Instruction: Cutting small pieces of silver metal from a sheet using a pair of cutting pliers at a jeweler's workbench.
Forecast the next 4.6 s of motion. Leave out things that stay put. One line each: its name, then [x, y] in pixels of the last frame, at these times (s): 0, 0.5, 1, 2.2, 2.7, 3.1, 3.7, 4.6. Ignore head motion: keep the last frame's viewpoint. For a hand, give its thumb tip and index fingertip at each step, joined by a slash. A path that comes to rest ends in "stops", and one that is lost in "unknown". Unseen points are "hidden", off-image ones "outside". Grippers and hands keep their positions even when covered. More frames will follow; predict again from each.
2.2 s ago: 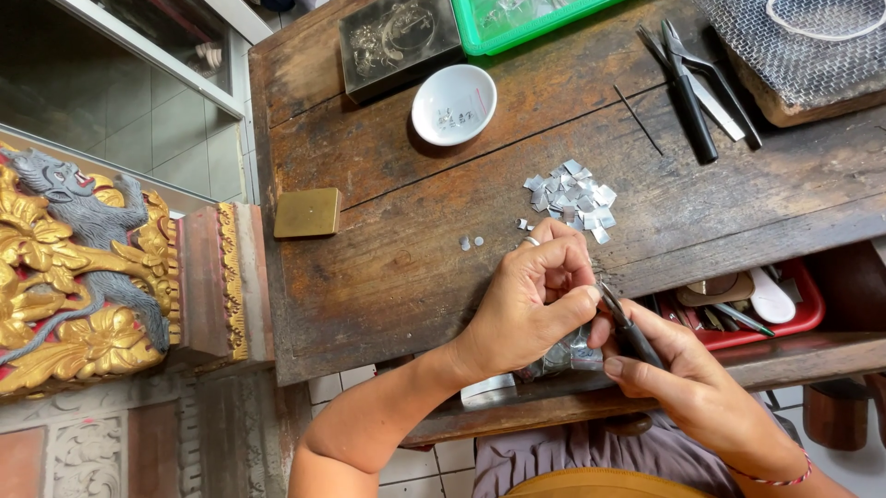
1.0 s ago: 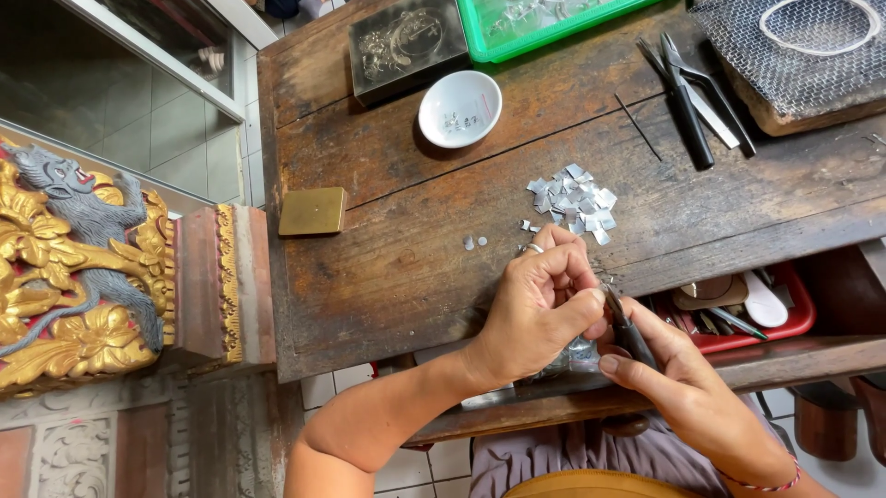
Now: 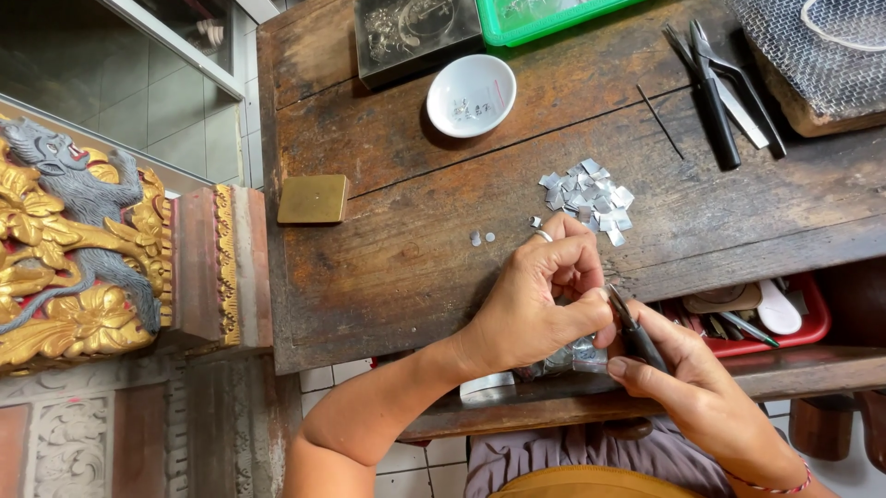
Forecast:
left hand: [602, 306]/[587, 303] [601, 304]/[587, 303] [601, 281]/[598, 282] [606, 295]/[594, 300] [603, 291]/[591, 296] [605, 294]/[588, 297] [596, 298]/[586, 299] [605, 295]/[593, 297]
right hand: [617, 367]/[597, 344] [619, 370]/[598, 348] [617, 352]/[600, 329] [610, 354]/[589, 308] [612, 355]/[589, 301] [615, 362]/[590, 306] [614, 367]/[593, 341] [614, 359]/[593, 327]

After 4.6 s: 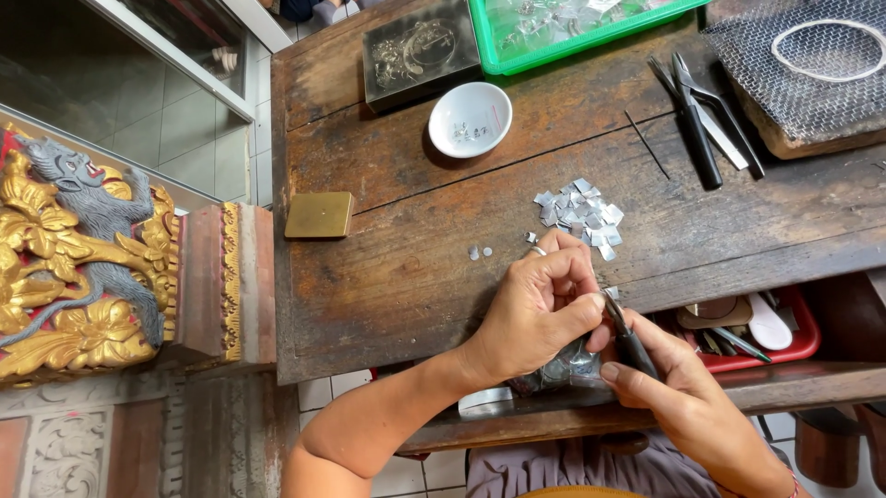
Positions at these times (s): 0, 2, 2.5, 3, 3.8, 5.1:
black-handled cutting pliers: [630, 344] [664, 323] [662, 323] [655, 333] stops
right hand: [609, 375]/[589, 343] [638, 349]/[627, 322] [635, 346]/[624, 320] [629, 357]/[619, 337] stops

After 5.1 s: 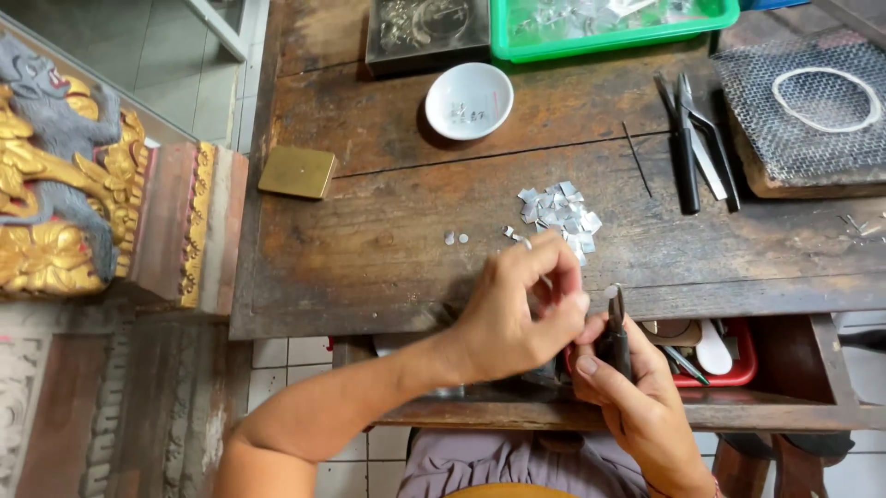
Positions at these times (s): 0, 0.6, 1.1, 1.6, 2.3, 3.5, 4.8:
black-handled cutting pliers: [619, 342] [607, 354] [601, 353] [602, 361] [604, 363] [601, 364] [595, 340]
left hand: [577, 299]/[566, 302] [576, 320]/[573, 317] [569, 313]/[567, 310] [574, 327]/[560, 325] [574, 328]/[560, 329] [569, 330]/[553, 328] [567, 309]/[567, 300]
right hand: [585, 363]/[583, 338] [575, 377]/[571, 349] [574, 378]/[559, 345] [574, 382]/[563, 344] [580, 390]/[571, 337] [575, 390]/[562, 341] [570, 365]/[560, 307]

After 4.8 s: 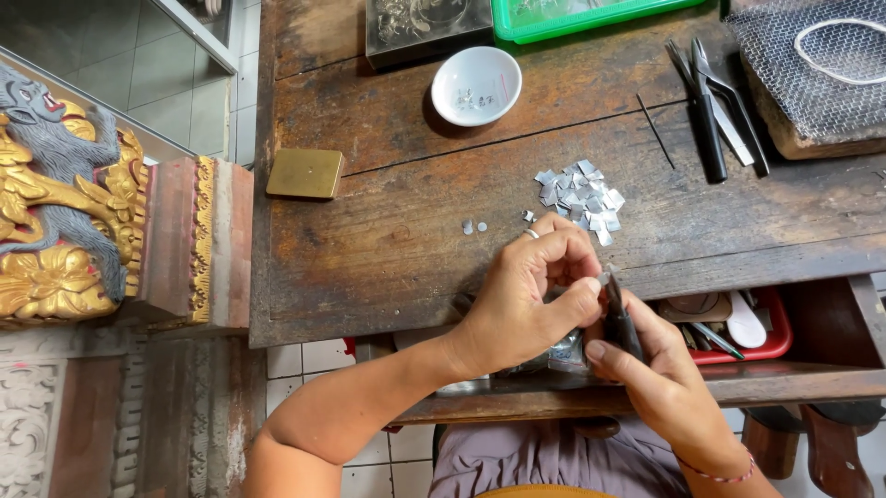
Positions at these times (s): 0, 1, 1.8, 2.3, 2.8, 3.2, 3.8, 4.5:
right hand: [596, 353]/[580, 294] [591, 356]/[574, 306] stops

